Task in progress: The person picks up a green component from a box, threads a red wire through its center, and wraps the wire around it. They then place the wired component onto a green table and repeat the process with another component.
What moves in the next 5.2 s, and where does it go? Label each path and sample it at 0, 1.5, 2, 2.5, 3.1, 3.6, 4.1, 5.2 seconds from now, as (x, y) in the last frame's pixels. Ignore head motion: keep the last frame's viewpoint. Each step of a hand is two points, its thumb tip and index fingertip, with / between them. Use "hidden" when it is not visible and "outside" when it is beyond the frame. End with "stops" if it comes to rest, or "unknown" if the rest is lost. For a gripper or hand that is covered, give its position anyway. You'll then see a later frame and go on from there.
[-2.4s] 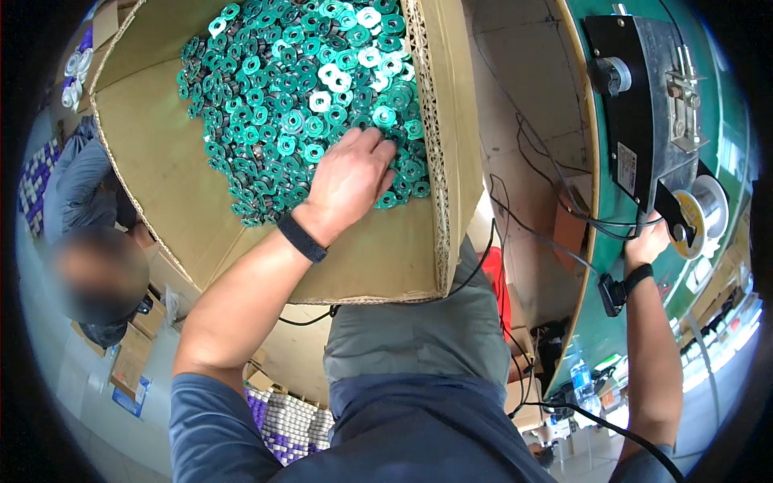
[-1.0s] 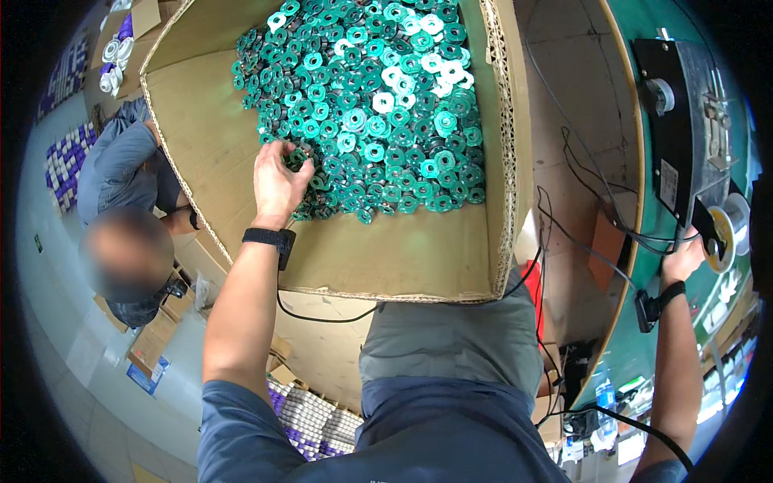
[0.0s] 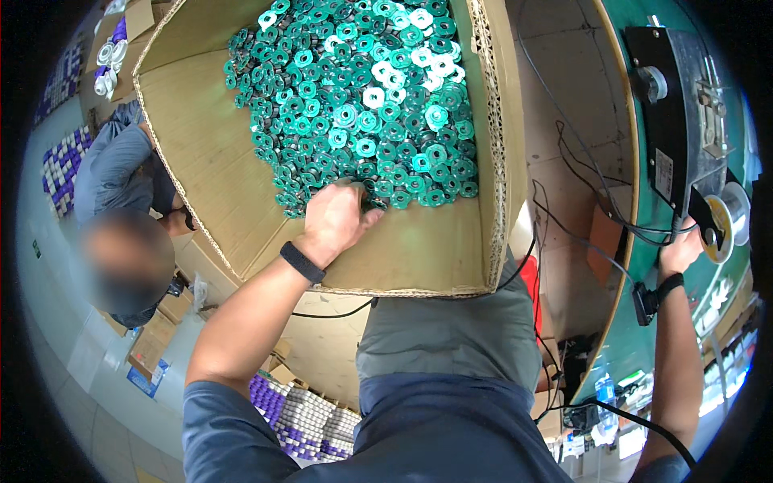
left hand: (379, 214)/(360, 199) (358, 218)/(332, 220) (324, 212)/(305, 215) (325, 211)/(304, 205) (295, 219)/(289, 203) (294, 270)/(290, 251) (328, 268)/(311, 243) (317, 286)/(317, 277)
right hand: (685, 214)/(680, 221) (687, 214)/(680, 224) (688, 215)/(681, 223) (685, 216)/(678, 223) (664, 211)/(689, 201) (663, 206)/(687, 196) (688, 217)/(702, 207) (725, 179)/(731, 171)

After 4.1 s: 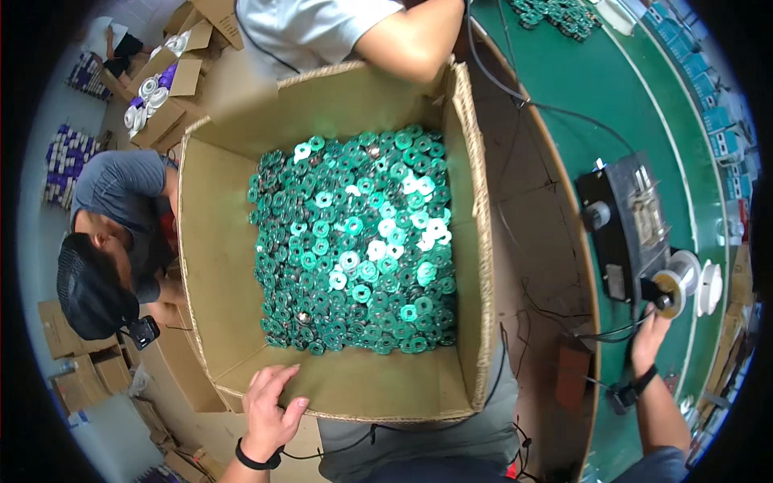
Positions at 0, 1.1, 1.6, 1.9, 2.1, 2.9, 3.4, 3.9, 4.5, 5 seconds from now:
left hand: (306, 398)/(293, 371) (276, 423)/(277, 415) (244, 352)/(238, 350) (288, 351)/(280, 346) (306, 345)/(299, 339) (310, 339)/(296, 338) (306, 343)/(305, 341) (317, 336)/(316, 333) (318, 316)/(319, 316) (327, 331)/(329, 330)
right hand: (649, 312)/(661, 297) (678, 259)/(683, 248) (644, 433)/(681, 398) (405, 419)/(391, 386) (388, 417)/(374, 387) (367, 368)/(361, 327) (372, 372)/(371, 331) (383, 385)/(389, 343) (383, 382)/(391, 340) (388, 390)/(400, 346)

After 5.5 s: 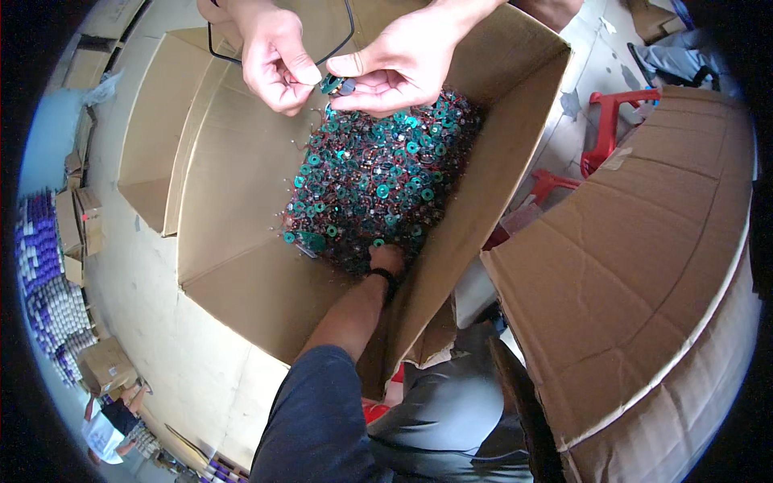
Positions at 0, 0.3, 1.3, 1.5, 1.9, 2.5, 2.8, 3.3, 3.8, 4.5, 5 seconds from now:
bunch of wired green components: hidden hidden (388, 234) (311, 462) hidden outside outside outside hidden hidden hidden
left hand: (404, 257)/(403, 258) (419, 257)/(420, 256) (370, 263)/(378, 270) outside unknown
right hand: outside/(647, 465) outside/(643, 465) outside unknown

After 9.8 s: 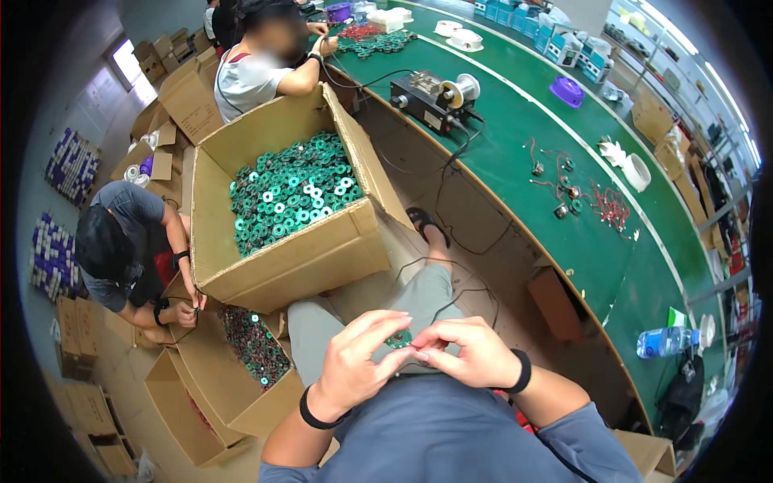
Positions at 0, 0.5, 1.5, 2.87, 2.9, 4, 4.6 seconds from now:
green ring component with red wire: (399, 338) (398, 349) (357, 303) (344, 299) (346, 295) (332, 296) (338, 295)
left hand: (409, 347)/(406, 319) (410, 362)/(403, 329) (369, 324)/(362, 296) (350, 303)/(346, 286) (351, 304)/(346, 286) (340, 306)/(335, 287) (344, 307)/(338, 288)
right hand: (421, 352)/(416, 343) (426, 348)/(426, 342) (391, 309)/(391, 306) (376, 308)/(372, 302) (376, 310)/(371, 303) (366, 304)/(365, 300) (369, 303)/(367, 300)

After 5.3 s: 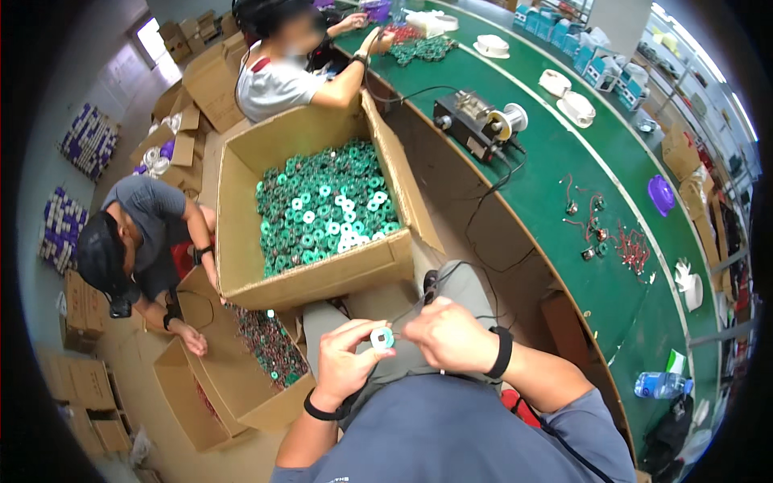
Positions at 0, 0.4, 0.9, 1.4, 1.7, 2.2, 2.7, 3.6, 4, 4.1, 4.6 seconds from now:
left hand: (392, 351)/(384, 328) (393, 359)/(384, 334) (393, 358)/(384, 332) (390, 357)/(383, 330) (390, 357)/(382, 332) (391, 360)/(384, 333) (395, 357)/(388, 331) (398, 347)/(394, 321) stops
right hand: (418, 349)/(414, 348) (425, 349)/(410, 344) (421, 341)/(406, 340) (418, 347)/(404, 347) (418, 343)/(405, 342) (422, 349)/(406, 349) (429, 341)/(412, 338) (430, 336)/(422, 336) (422, 346)/(415, 346) (426, 333)/(419, 331) (427, 341)/(415, 338)

